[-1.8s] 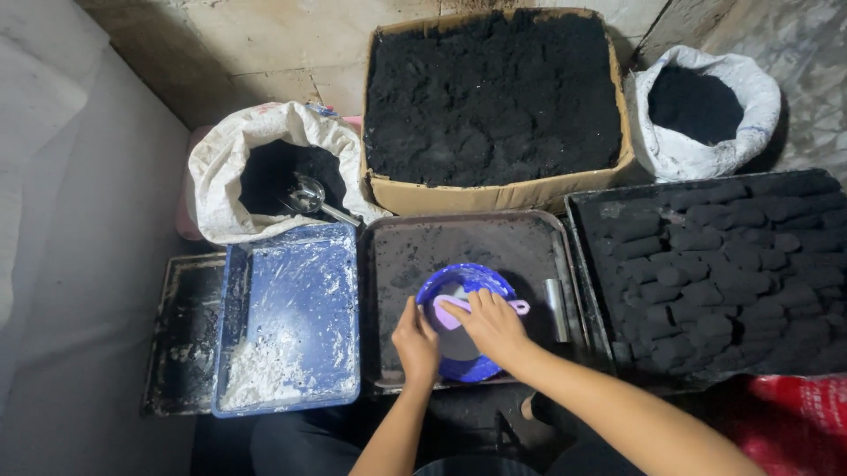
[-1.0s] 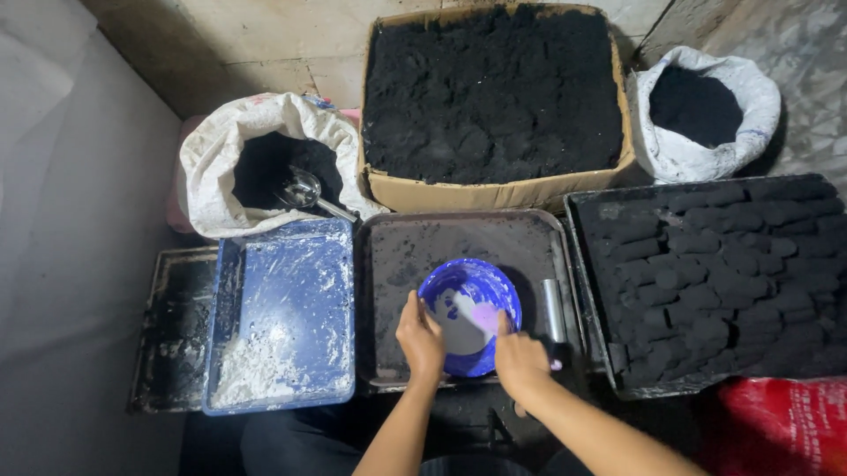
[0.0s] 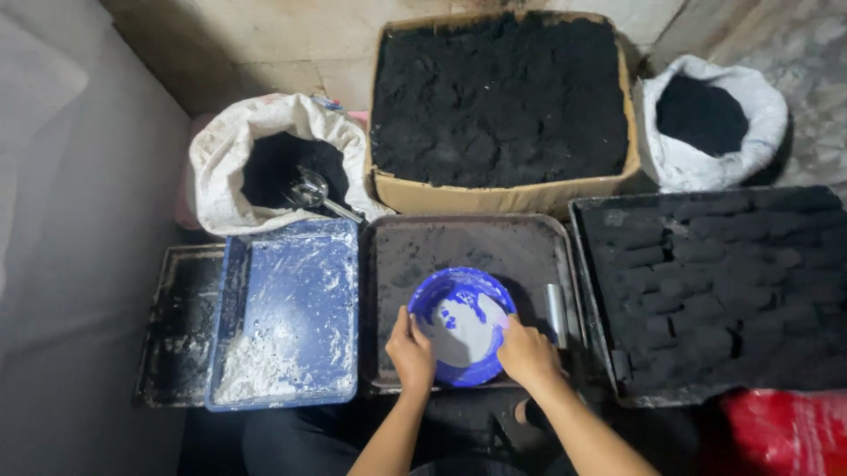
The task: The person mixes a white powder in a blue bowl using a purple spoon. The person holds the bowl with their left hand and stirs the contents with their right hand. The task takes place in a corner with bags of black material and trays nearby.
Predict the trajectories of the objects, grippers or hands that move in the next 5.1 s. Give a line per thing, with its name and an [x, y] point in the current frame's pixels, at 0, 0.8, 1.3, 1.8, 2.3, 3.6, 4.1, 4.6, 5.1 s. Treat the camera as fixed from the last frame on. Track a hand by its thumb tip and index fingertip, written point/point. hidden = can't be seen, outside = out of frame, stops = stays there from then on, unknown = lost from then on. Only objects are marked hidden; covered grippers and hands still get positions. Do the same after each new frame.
blue plastic bowl: [462, 327] [457, 324] [456, 320] [464, 322] [469, 320] [452, 327] [449, 325] stops
purple plastic spoon: [504, 325] [481, 355] [510, 342] [470, 314] [505, 349] [501, 314] [477, 346] [504, 331] [459, 338]
left hand: [412, 319]/[404, 307] [405, 311]/[400, 300] [406, 317]/[395, 305] [416, 312]/[411, 296] [423, 312]/[415, 293] [405, 321]/[395, 308] [397, 319]/[389, 310] [396, 321]/[407, 319] [394, 317]/[386, 308]
right hand: [513, 341]/[509, 333] [485, 365]/[461, 342] [522, 348]/[494, 324] [472, 322]/[447, 299] [516, 363]/[505, 326] [504, 323]/[490, 297] [475, 363]/[465, 333] [489, 327]/[489, 304] [457, 347]/[451, 332]

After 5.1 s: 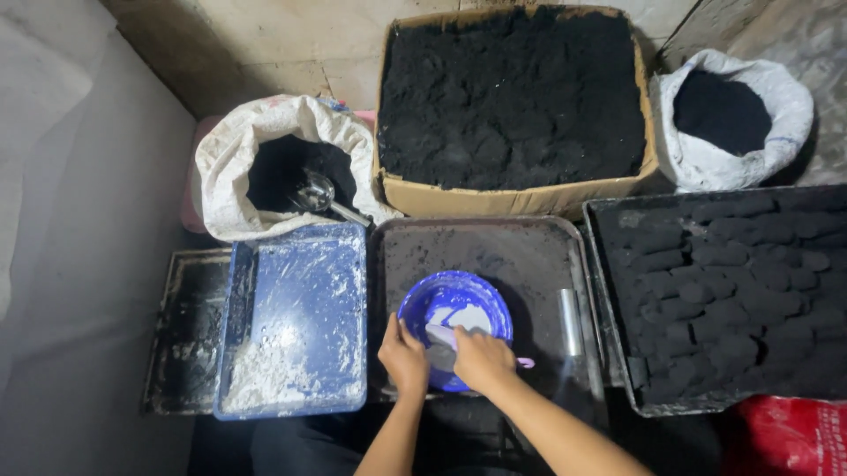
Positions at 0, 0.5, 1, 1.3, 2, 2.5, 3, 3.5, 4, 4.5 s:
purple plastic spoon: [468, 345] [487, 319] [475, 350] [500, 326] [485, 358] [509, 301] [507, 314] [478, 347] [455, 343] [495, 296]
left hand: [402, 323]/[394, 313] [408, 323]/[399, 310] [408, 319]/[400, 308] [409, 319]/[401, 307] [409, 320]/[401, 307] [407, 316]/[399, 294] [418, 314]/[412, 293] [398, 310]/[397, 299] [403, 311]/[404, 292] [399, 299]/[410, 291]
right hand: [467, 354]/[460, 338] [485, 323]/[486, 303] [475, 356]/[464, 338] [497, 327]/[487, 298] [490, 375]/[473, 351] [506, 306]/[500, 292] [511, 324]/[501, 308] [469, 351]/[471, 345] [448, 345]/[449, 353] [489, 300]/[489, 284]

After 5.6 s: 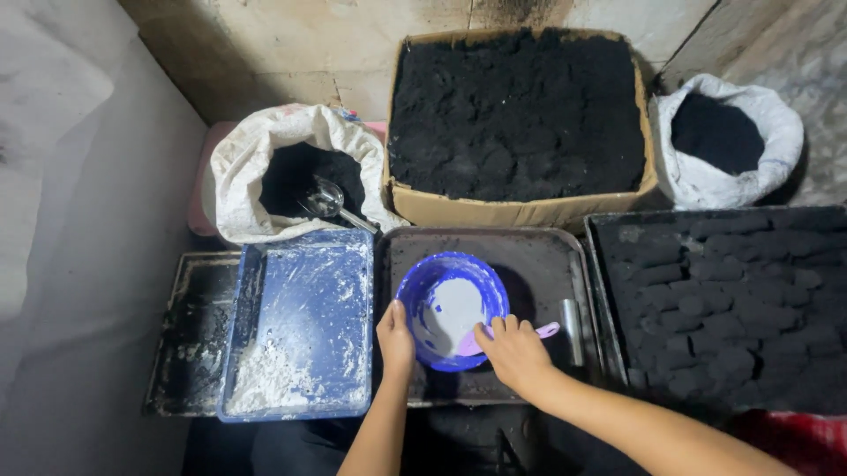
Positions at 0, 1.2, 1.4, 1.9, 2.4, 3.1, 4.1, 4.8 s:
purple plastic spoon: [498, 338] [504, 331] [502, 348] [472, 350] [470, 322] [493, 310] [486, 325] [490, 305]
left hand: [396, 300]/[408, 293] [413, 300]/[420, 287] [414, 301]/[421, 288] [409, 313]/[416, 298] [402, 311]/[408, 300] [398, 310]/[409, 300] [402, 301]/[411, 294] [407, 301]/[417, 295]
right hand: [499, 348]/[480, 325] [502, 341]/[496, 328] [489, 355]/[485, 341] [465, 360]/[459, 355] [469, 326]/[461, 321] [497, 315]/[466, 302] [477, 326]/[479, 321] [486, 307]/[492, 299]

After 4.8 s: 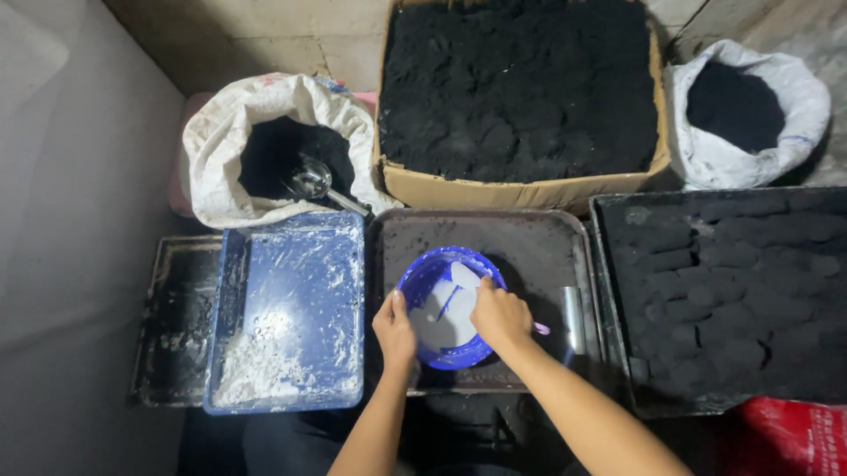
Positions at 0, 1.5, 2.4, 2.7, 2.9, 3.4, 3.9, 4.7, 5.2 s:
blue plastic bowl: [451, 307] [456, 312] [457, 311] [458, 313] [455, 315] [456, 318] [455, 323] [456, 320] [462, 324]
purple plastic spoon: [487, 294] [476, 319] [487, 309] [498, 294] [502, 319] [475, 361] [455, 342] [501, 309] [481, 345]
left hand: [398, 291]/[409, 283] [400, 292]/[411, 286] [403, 294]/[416, 288] [406, 297]/[418, 289] [399, 301]/[409, 293] [399, 315]/[406, 304] [398, 319]/[406, 307] [401, 315]/[411, 304] [406, 319]/[413, 305]
right hand: [482, 296]/[489, 286] [476, 330]/[474, 317] [487, 315]/[480, 307] [502, 292]/[495, 284] [503, 322]/[500, 312] [482, 380]/[475, 357] [451, 354]/[452, 351] [506, 316]/[497, 305] [481, 354]/[480, 349]

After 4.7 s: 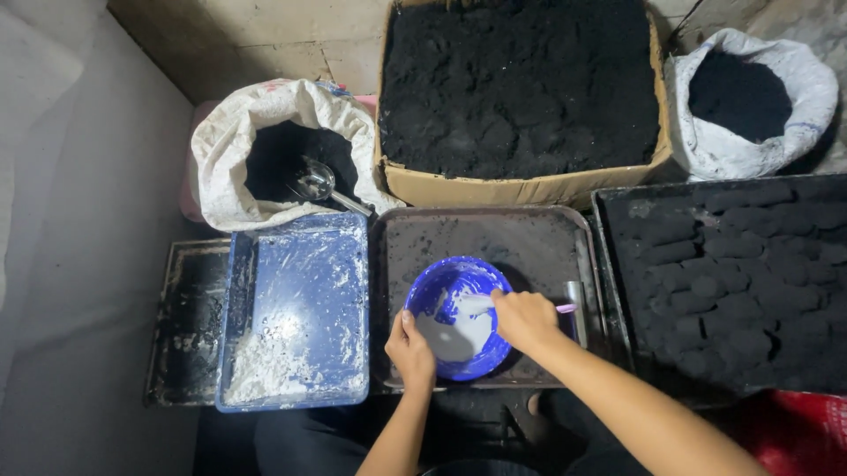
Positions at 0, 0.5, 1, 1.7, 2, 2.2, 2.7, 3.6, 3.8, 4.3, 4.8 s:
blue plastic bowl: [458, 317] [464, 322] [461, 324] [456, 323] [456, 321] [455, 319] [459, 321] [467, 323] [468, 324] stops
purple plastic spoon: [503, 307] [484, 343] [468, 343] [494, 327] [512, 319] [502, 322] [509, 325] [504, 307] [504, 325] [488, 372] [510, 323]
left hand: [404, 314]/[413, 303] [408, 318]/[415, 304] [406, 325]/[411, 311] [400, 321]/[414, 314] [400, 316]/[408, 311] [399, 316]/[407, 313] [405, 315]/[411, 307] [413, 324]/[422, 315] [410, 322]/[420, 315] [412, 324]/[420, 316] [418, 325]/[427, 319]
right hand: [508, 313]/[500, 303] [484, 351]/[484, 347] [464, 347]/[464, 357] [501, 340]/[490, 316] [519, 323]/[498, 312] [506, 321]/[490, 318] [511, 329]/[507, 315] [508, 313]/[507, 291] [509, 326]/[507, 315] [492, 380]/[494, 362] [511, 338]/[512, 310]

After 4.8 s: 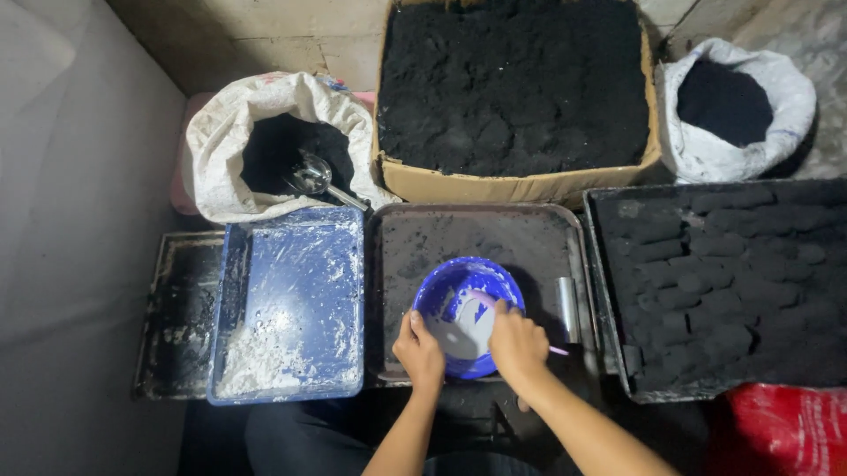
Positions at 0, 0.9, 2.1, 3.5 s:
blue plastic bowl: [467, 317] [452, 328] [406, 237] [331, 255]
purple plastic spoon: [503, 315] [498, 352] [443, 214] [377, 223]
left hand: [413, 315]/[422, 310] [392, 327]/[408, 333] [357, 248]/[364, 248] [293, 306]/[286, 299]
right hand: [504, 329]/[505, 302] [497, 357]/[494, 358] [447, 215]/[446, 218] [522, 355]/[518, 333]

